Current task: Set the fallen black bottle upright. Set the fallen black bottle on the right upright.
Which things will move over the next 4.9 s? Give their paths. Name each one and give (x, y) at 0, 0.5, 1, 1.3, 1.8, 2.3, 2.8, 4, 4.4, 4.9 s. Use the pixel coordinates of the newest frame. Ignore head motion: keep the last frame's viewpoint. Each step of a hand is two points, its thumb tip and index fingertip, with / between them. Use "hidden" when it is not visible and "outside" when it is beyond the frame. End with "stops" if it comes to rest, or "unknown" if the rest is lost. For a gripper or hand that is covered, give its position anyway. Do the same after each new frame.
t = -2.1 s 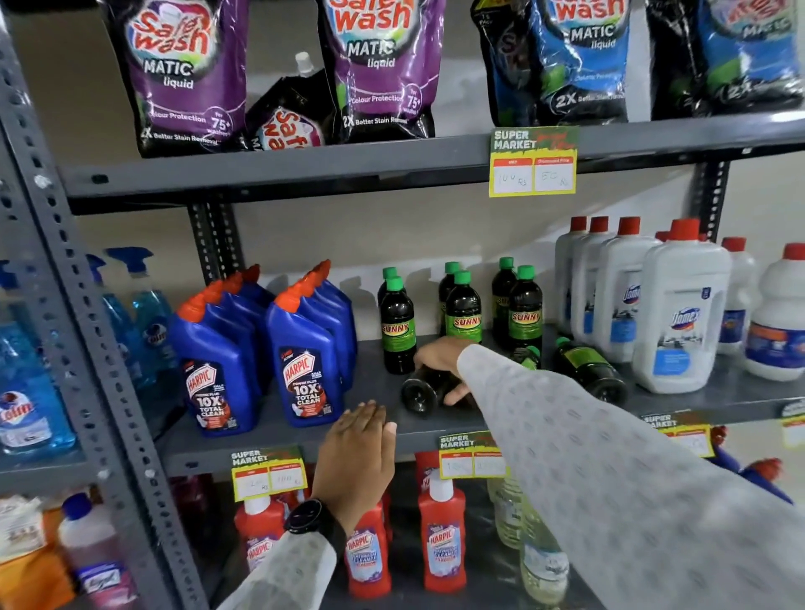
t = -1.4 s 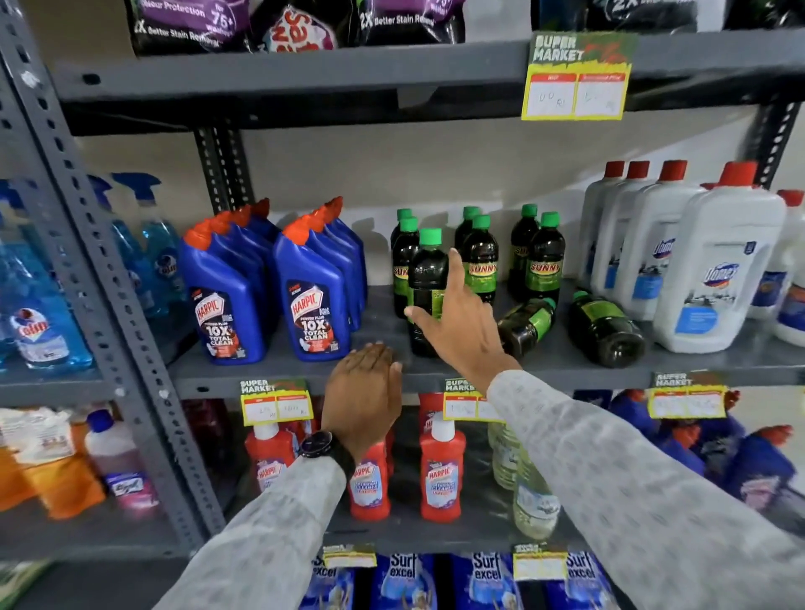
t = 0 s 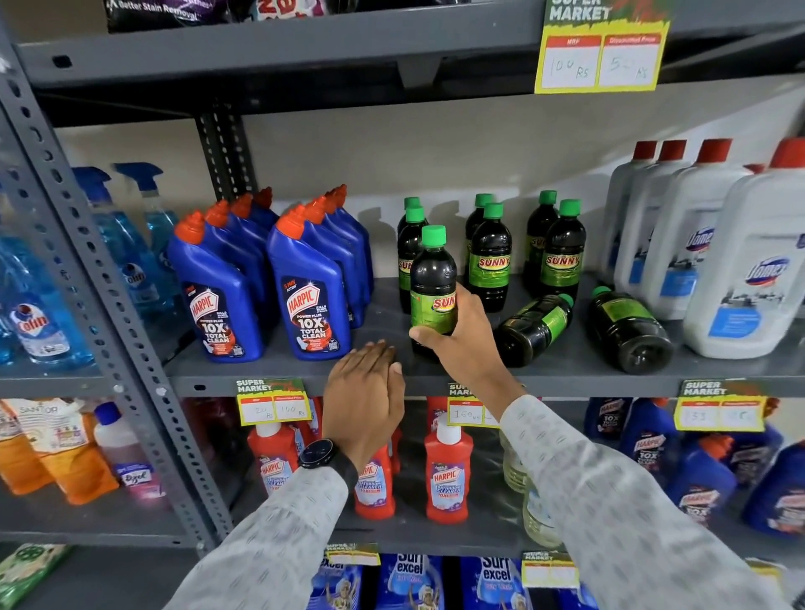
black Sunny bottle with green cap: (535, 330) (535, 330) (535, 330) (535, 330) (534, 341) (553, 255) (527, 296) (527, 292) (519, 292) (515, 292)
left hand: (394, 365)/(389, 355) (395, 365)/(390, 354) (395, 365)/(390, 357) (414, 346)/(405, 344) (406, 354)/(394, 350) (406, 352)/(394, 349) (404, 353)/(393, 349) (403, 353)/(395, 343) stops
right hand: (411, 333)/(440, 285) (419, 333)/(447, 282) (416, 332)/(445, 287) (463, 273)/(512, 229) (510, 308)/(533, 323) (523, 243)/(563, 238) (494, 303)/(555, 249) (518, 324)/(520, 288) (497, 325)/(528, 280) (492, 327)/(525, 285)

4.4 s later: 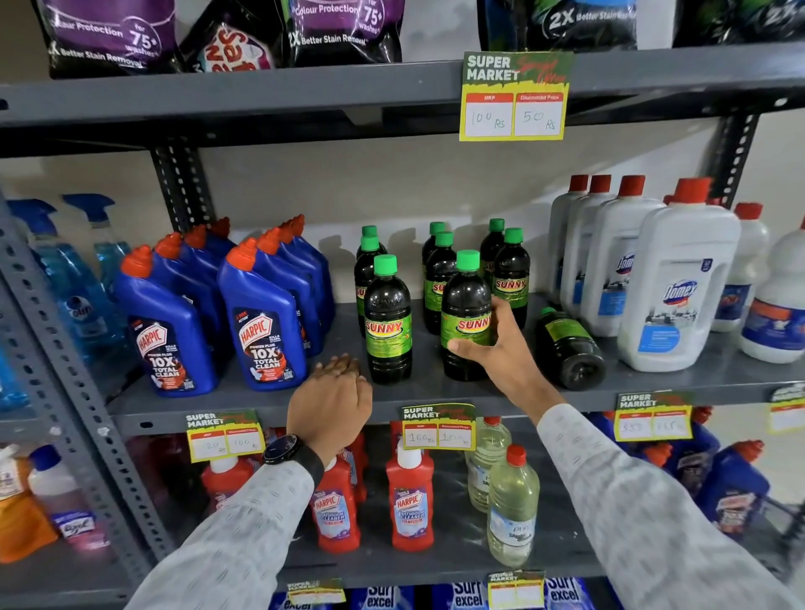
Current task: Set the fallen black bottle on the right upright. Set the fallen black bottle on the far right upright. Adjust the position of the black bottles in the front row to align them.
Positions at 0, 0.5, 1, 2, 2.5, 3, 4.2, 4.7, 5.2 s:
black Sunny bottle with green cap: (387, 321) (387, 321) (387, 321) (387, 321) (387, 321) (387, 321) (384, 317) (367, 324) (367, 324)
black Sunny bottle with green cap: (569, 348) (569, 348) (568, 354) (538, 311) stops
left hand: (359, 378)/(353, 367) (358, 379)/(352, 367) (365, 372)/(357, 367) (363, 372)/(359, 366) (362, 372)/(359, 365) (363, 373)/(360, 363) (406, 366)/(367, 314) (385, 373)/(358, 326) (388, 373)/(357, 323)
right hand: (448, 349)/(476, 305) (442, 351)/(473, 309) (530, 311)/(554, 311) (515, 325)/(554, 305) (531, 348)/(540, 312) (528, 346)/(536, 309) (442, 361)/(480, 318) (445, 368)/(469, 326) (444, 369)/(468, 324)

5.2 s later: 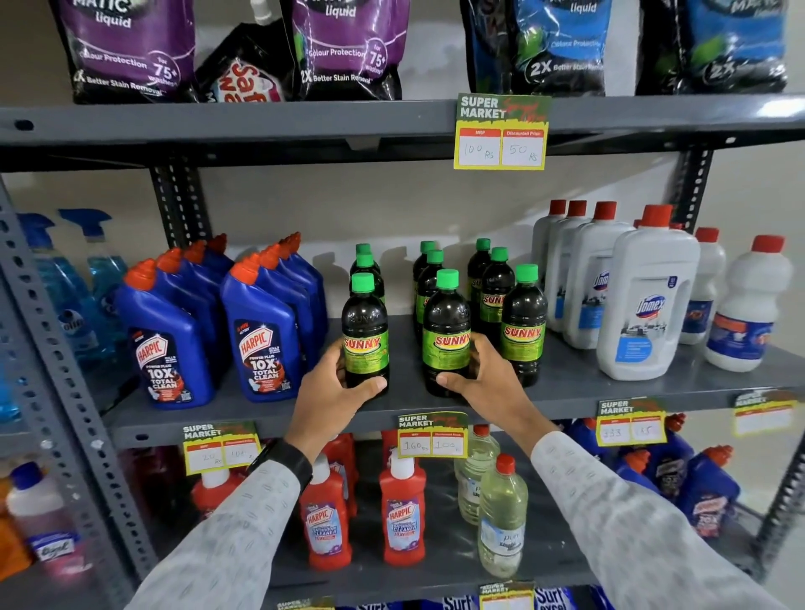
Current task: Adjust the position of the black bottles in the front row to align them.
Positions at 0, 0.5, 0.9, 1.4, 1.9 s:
black Sunny bottle with green cap: (522, 327) (522, 327) (526, 328) (537, 331) (541, 332)
left hand: (385, 382)/(355, 335) (463, 378)/(408, 331) (465, 379)/(434, 330) (469, 381)/(433, 330) (477, 366)/(424, 305)
right hand: (438, 378)/(459, 336) (518, 355)/(569, 319) (512, 371)/(539, 333) (524, 375)/(546, 333) (529, 365)/(567, 307)

